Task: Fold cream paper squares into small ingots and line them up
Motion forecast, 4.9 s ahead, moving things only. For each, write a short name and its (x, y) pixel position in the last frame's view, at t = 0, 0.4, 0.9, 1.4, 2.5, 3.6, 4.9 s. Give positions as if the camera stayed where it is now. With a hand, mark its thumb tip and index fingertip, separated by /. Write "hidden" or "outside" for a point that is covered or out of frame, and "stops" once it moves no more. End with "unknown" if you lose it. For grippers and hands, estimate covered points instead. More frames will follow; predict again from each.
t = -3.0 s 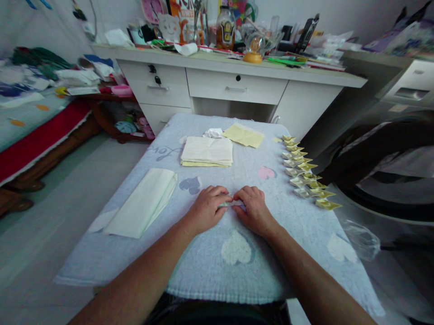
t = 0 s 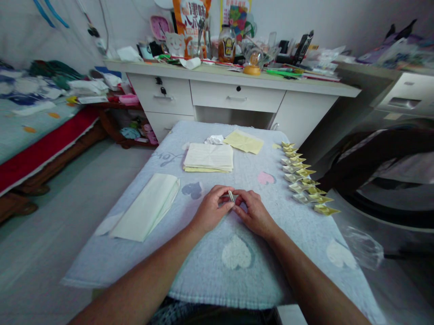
small folded cream paper: (231, 196) (233, 200) (234, 208) (235, 210) (235, 214) (236, 206) (233, 203)
left hand: (231, 203)/(236, 191) (231, 199)/(234, 192) (235, 201)/(239, 198) (235, 203)/(241, 200) (240, 209)/(240, 206) (243, 216)/(236, 206) (231, 205)/(228, 195)
right hand: (234, 207)/(231, 194) (235, 204)/(233, 208) (242, 197)/(240, 204) (241, 198)/(240, 206) (242, 199)/(244, 209) (240, 197)/(244, 210) (242, 202)/(235, 200)

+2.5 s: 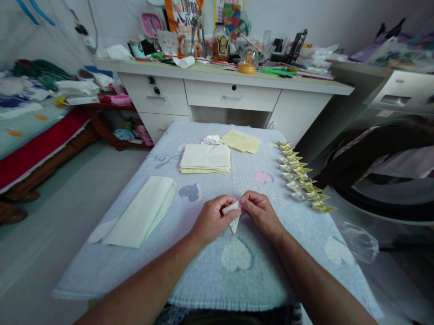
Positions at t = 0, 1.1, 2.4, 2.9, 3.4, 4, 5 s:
small folded cream paper: (233, 215) (234, 207) (231, 204) (232, 204) (232, 205) (233, 210) (231, 206)
left hand: (238, 210)/(238, 207) (242, 217)/(234, 207) (230, 206)/(225, 196) (230, 202)/(228, 200) (233, 203)/(231, 194) (239, 210)/(229, 221) (231, 202)/(229, 197)
right hand: (240, 200)/(242, 209) (238, 198)/(242, 211) (240, 203)/(233, 201) (241, 206)/(234, 205) (235, 202)/(238, 206) (235, 204)/(236, 209) (234, 203)/(238, 202)

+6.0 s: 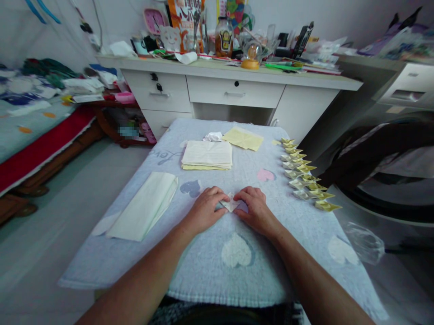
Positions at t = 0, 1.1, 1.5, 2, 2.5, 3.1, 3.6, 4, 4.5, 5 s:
left hand: (226, 210)/(231, 203) (224, 203)/(224, 204) (224, 200)/(222, 204) (224, 200)/(221, 204) (217, 192)/(222, 192) (224, 201)/(228, 193) (220, 197)/(228, 199) (226, 201)/(225, 201) (224, 200)/(232, 195) (231, 199)/(231, 199)
right hand: (236, 209)/(233, 201) (236, 203)/(236, 203) (237, 201)/(237, 203) stops

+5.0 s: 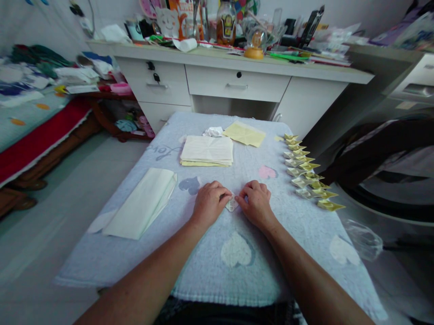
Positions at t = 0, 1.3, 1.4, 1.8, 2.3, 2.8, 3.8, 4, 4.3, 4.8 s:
small folded cream paper: (231, 203) (229, 202) (229, 202) (229, 201) (230, 201) (235, 192) (232, 202) (233, 205) (233, 204) (232, 200)
left hand: (231, 196)/(231, 197) (225, 197)/(225, 192) (224, 197)/(225, 193) (225, 197)/(223, 195) (225, 198)/(225, 195) (230, 194)/(226, 193) (224, 202)/(228, 204) (224, 206)/(229, 207) (227, 206)/(231, 210) (227, 205)/(226, 206)
right hand: (237, 197)/(240, 200) (230, 197)/(236, 193) (229, 197)/(236, 192) (236, 198)/(239, 191) (236, 200)/(239, 196) (233, 198)/(237, 190) (242, 205)/(233, 205) (242, 208)/(234, 204) (240, 208)/(235, 208) (238, 203)/(239, 205)

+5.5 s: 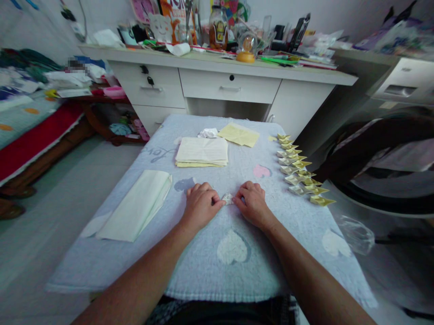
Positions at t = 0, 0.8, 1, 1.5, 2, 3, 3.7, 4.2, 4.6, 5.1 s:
left hand: (224, 202)/(218, 204) (217, 199)/(216, 205) (214, 191)/(216, 194) (224, 198)/(219, 199) (223, 202)/(218, 203) (219, 203)/(220, 206) (214, 199)/(214, 201) (221, 201)/(228, 195) stops

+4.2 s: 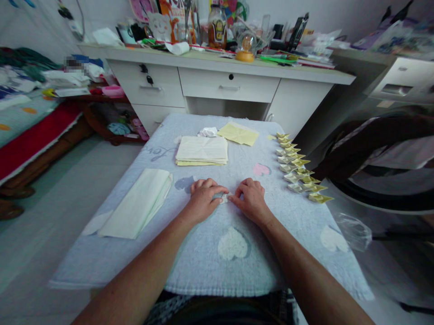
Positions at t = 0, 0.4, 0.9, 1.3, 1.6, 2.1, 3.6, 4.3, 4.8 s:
left hand: (221, 199)/(228, 193) (220, 199)/(229, 194) (221, 199)/(229, 194) (220, 199)/(228, 193) (219, 200)/(222, 196) (225, 198)/(221, 199) (224, 199)/(223, 193) stops
right hand: (230, 196)/(236, 198) (234, 195)/(238, 196) (227, 196)/(236, 192) (233, 199)/(237, 196) (233, 199)/(236, 198) (234, 197)/(236, 199) (236, 197)/(237, 197) stops

